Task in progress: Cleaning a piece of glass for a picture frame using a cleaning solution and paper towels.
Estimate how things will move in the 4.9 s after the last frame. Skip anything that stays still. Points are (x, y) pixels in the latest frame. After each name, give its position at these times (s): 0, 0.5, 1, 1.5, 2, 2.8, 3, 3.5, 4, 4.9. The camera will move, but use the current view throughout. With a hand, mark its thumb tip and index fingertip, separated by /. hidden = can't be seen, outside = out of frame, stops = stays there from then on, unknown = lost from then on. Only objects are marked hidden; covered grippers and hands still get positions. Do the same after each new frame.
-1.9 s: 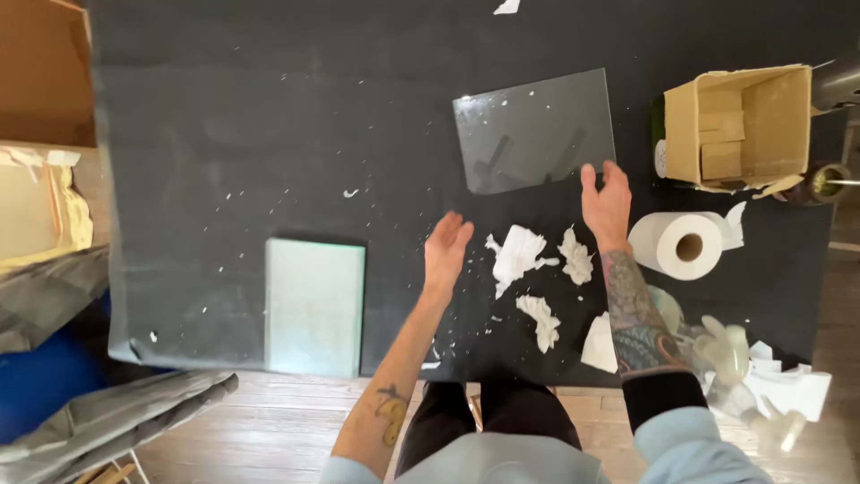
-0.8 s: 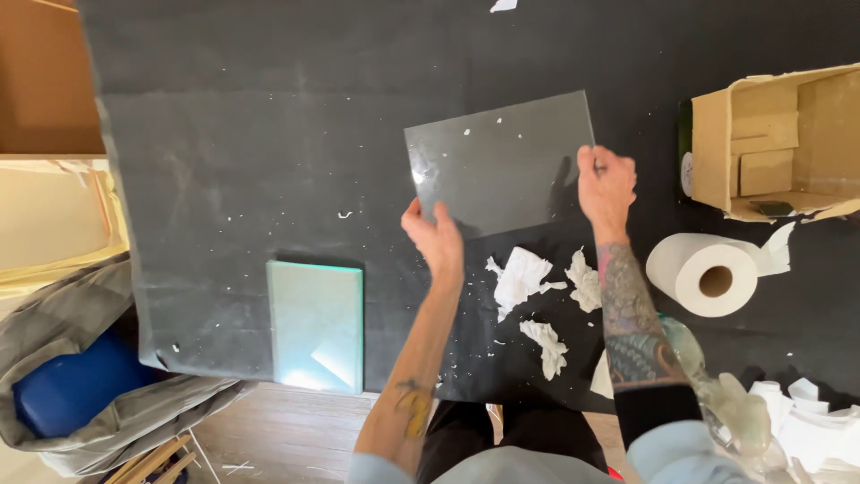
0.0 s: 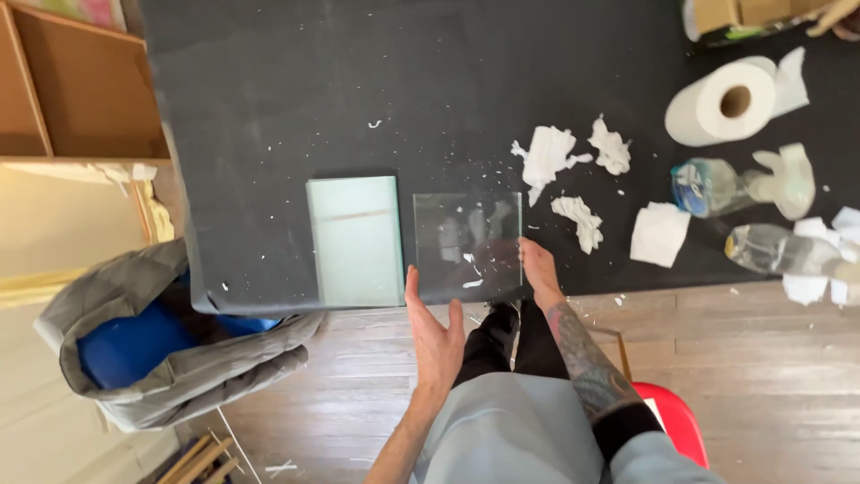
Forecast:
clear glass pane: (468, 249) (456, 242) (464, 231) (461, 244) (414, 276) (424, 236) (434, 251) (427, 246) (451, 235) (442, 233)
folded white paper towel: (658, 234) (658, 234) (635, 215) (627, 229) (373, 260) (388, 279) (401, 265) (403, 270) (404, 273) (394, 266)
clear spray bottle: (787, 253) (787, 253) (787, 253) (787, 253) (787, 253) (787, 253) (787, 253) (787, 253) (756, 285) (550, 345)
left hand: (454, 302)/(412, 271) (451, 299)/(412, 266) (436, 292)/(428, 274) (454, 286)/(436, 261) (447, 283)/(371, 249) (426, 277)/(407, 249) (420, 281)/(395, 250) (395, 271)/(378, 250) (411, 263)/(394, 245) (408, 267)/(380, 247)
right hand: (522, 242)/(514, 250) (504, 244)/(506, 243) (637, 223)/(668, 220) (628, 240)/(638, 232) (416, 242)/(404, 237) (403, 253)/(388, 237) (471, 287)/(478, 267) (698, 269)/(776, 246) (752, 259)/(784, 239) (539, 317)/(539, 309)

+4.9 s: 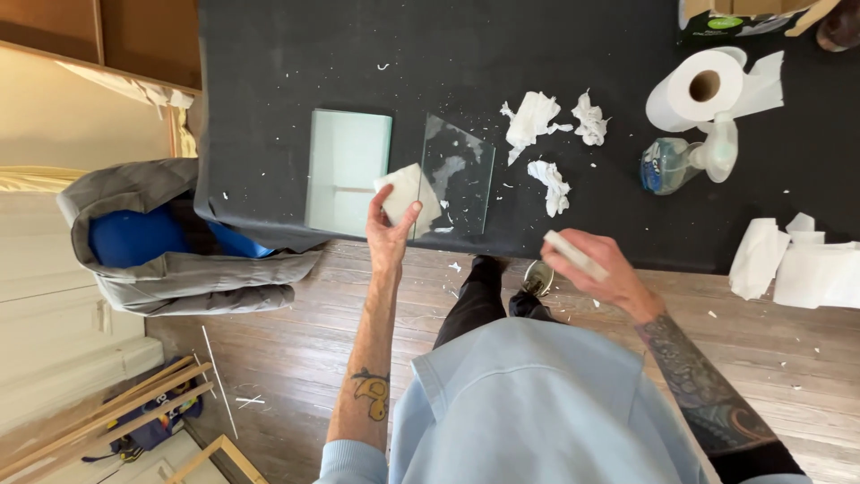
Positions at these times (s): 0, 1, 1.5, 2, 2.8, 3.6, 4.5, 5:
clear glass pane: (456, 176) (452, 178) (451, 180) (448, 178) (444, 184) (484, 191) (483, 188) (483, 182)
folded white paper towel: (408, 199) (412, 200) (410, 201) (407, 200) (409, 203) (454, 211) (451, 221) (450, 209)
clear spray bottle: (570, 262) (586, 275) (580, 267) (588, 269) (686, 212) (696, 165) stops
narrow crumpled paper towel: (550, 186) (550, 186) (550, 186) (550, 186) (550, 186) (573, 150) (538, 135) (511, 120)
left hand: (419, 207)/(391, 186) (412, 205)/(393, 187) (411, 206)/(391, 190) (408, 205)/(388, 187) (408, 214)/(391, 187) (461, 237)/(442, 197) (440, 231)/(439, 211) (439, 218)/(434, 203)
right hand: (549, 257)/(549, 250) (562, 265)/(569, 259) (552, 257)/(552, 245) (572, 261)/(573, 255) (672, 214)/(690, 197) (569, 169)/(570, 151) (536, 144)/(537, 130) (502, 143)/(504, 124)

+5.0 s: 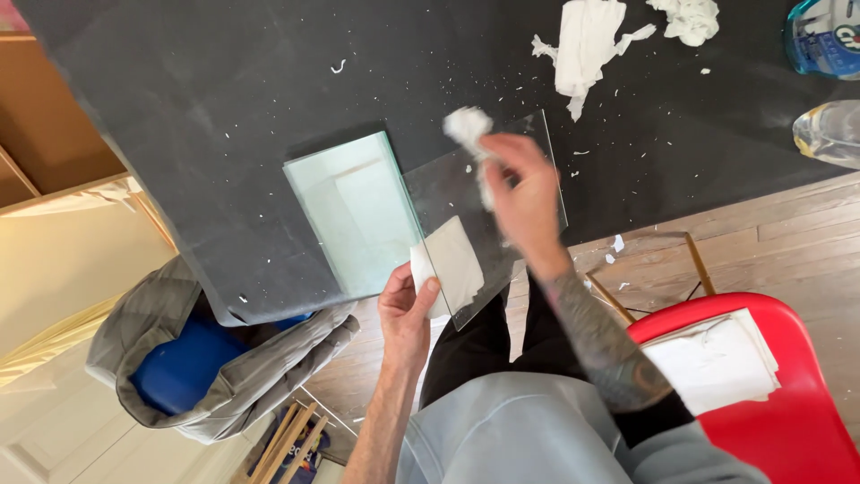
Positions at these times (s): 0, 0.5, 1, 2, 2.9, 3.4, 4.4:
clear glass pane: (484, 218) (475, 217) (473, 212) (467, 199) (462, 199) (464, 200) (452, 224)
folded white paper towel: (447, 266) (445, 268) (434, 262) (426, 251) (422, 260) (421, 262) (418, 276)
narrow crumpled paper towel: (472, 140) (500, 158) (451, 169) (383, 330) (557, 191) (424, 385) (522, 129)
left hand: (434, 284)/(425, 262) (429, 283)/(423, 265) (417, 276)/(414, 261) (393, 286)/(399, 284) (394, 278)/(394, 258) (395, 280)/(398, 257) (388, 289)/(391, 273)
right hand: (488, 164)/(481, 138) (514, 178)/(511, 157) (464, 206)/(454, 179) (417, 330)/(392, 308) (562, 208)/(561, 188) (442, 374)/(427, 354) (526, 144)/(522, 121)

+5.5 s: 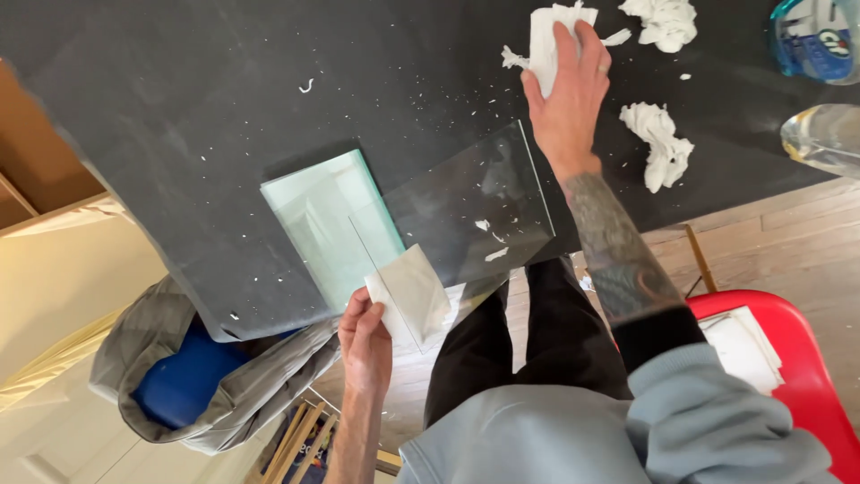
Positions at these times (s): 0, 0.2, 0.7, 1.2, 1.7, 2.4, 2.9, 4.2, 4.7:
clear glass pane: (453, 231) (447, 230) (443, 223) (441, 221) (446, 220) (453, 218) (453, 213) (437, 219) (429, 214)
folded white paper towel: (408, 294) (404, 296) (403, 290) (401, 288) (398, 290) (401, 287) (381, 306) (387, 295) (385, 285)
large torn crumpled paper towel: (555, 44) (538, 68) (432, 160) (513, 130) (483, 144) (440, 159) (342, 235) (473, 166) (593, 245)
left hand: (377, 308)/(380, 290) (371, 311)/(374, 286) (375, 307)/(377, 285) (374, 306)/(374, 283) (373, 309)/(373, 283) (377, 313)/(376, 281) (374, 317)/(373, 275) (329, 335)/(359, 285) (326, 324)/(356, 276)
right hand: (528, 74)/(561, 27) (547, 83)/(546, 61) (451, 174)/(445, 156) (523, 135)/(519, 112) (494, 153)/(495, 128) (446, 187)/(440, 154) (361, 268)/(331, 248) (479, 180)/(473, 161) (603, 256)/(592, 241)

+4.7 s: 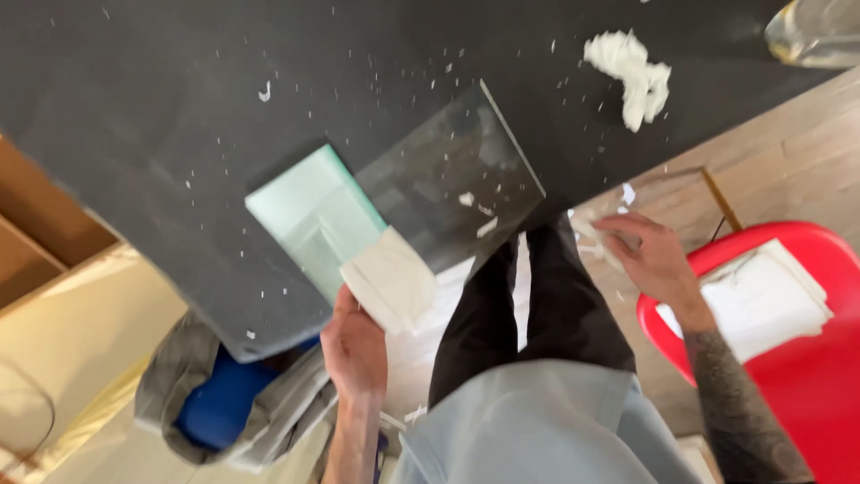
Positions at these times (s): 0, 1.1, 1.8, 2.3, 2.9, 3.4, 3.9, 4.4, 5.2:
clear glass pane: (430, 208) (438, 217) (443, 222) (458, 213) (458, 214) (450, 215) (444, 226) (447, 219) (440, 228)
folded white paper towel: (390, 278) (393, 290) (395, 293) (407, 283) (406, 286) (400, 283) (393, 299) (387, 311) (389, 305)
large torn crumpled paper towel: (593, 233) (522, 168) (512, 206) (453, 279) (543, 212) (416, 319) (515, 176) (353, 253) (406, 159)
left hand: (334, 315)/(362, 272) (340, 326)/(365, 282) (325, 323)/(373, 281) (336, 313)/(385, 271) (335, 314)/(380, 274) (329, 320)/(375, 277) (314, 339)/(368, 290) (318, 338)/(367, 287) (323, 353)/(364, 294)
right hand: (609, 248)/(597, 233) (522, 193)/(519, 174) (523, 219)/(517, 198) (473, 282)/(458, 265) (530, 238)/(521, 227) (439, 332)/(418, 318) (466, 230)/(453, 212) (422, 242)/(404, 213) (434, 180)/(419, 162)

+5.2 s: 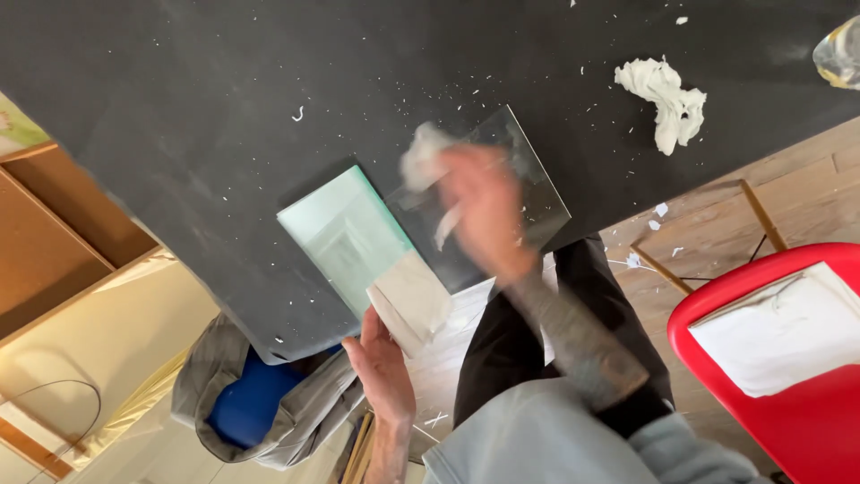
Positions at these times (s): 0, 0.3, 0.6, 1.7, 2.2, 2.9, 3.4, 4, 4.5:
folded white paper towel: (408, 301) (402, 319) (406, 316) (396, 318) (392, 305) (401, 304) (405, 309) (406, 300) (399, 301)
large torn crumpled paper towel: (426, 160) (336, 237) (344, 224) (349, 249) (497, 166) (523, 182) (408, 267) (520, 187) (424, 333)
left hand: (344, 342)/(385, 291) (349, 340)/(383, 292) (354, 339)/(385, 290) (347, 344)/(376, 294) (335, 346)/(365, 298) (335, 338)/(376, 293) (337, 336)/(381, 291) (341, 336)/(381, 294) (331, 338)/(371, 292)
right hand: (452, 180)/(438, 163) (431, 196)/(420, 176) (378, 229)/(357, 219) (389, 270)/(364, 252) (446, 260)/(429, 237) (497, 238)/(490, 213) (438, 291)/(424, 265) (473, 275)/(467, 249) (445, 344)/(432, 325)

